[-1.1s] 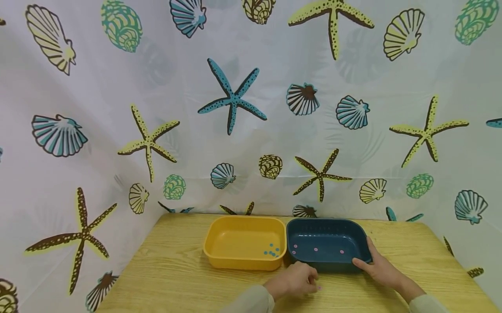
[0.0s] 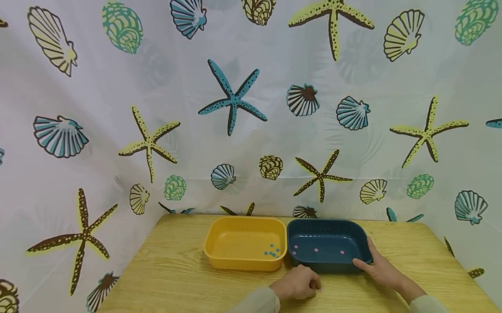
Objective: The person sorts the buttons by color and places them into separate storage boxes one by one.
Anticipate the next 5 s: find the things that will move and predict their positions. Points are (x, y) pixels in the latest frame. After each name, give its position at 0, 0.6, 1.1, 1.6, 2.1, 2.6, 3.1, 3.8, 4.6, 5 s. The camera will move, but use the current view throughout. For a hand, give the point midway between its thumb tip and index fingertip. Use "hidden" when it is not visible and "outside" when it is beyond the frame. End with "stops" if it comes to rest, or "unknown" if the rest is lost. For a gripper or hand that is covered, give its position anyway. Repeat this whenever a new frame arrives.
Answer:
small pink button: (317, 290) hidden hidden hidden hidden hidden (310, 263) (309, 252) (308, 245) (307, 245)
left hand: (297, 278) (301, 281) (300, 282) (298, 281) (293, 275) (293, 264) (293, 253) (292, 244) (290, 237) (289, 236)

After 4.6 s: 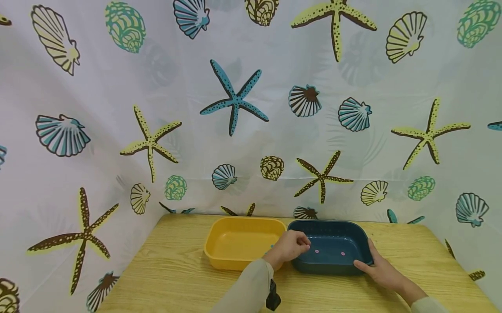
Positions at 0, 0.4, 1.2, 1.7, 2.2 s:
small pink button: (309, 246) (308, 245) (308, 243) (307, 242) (305, 258)

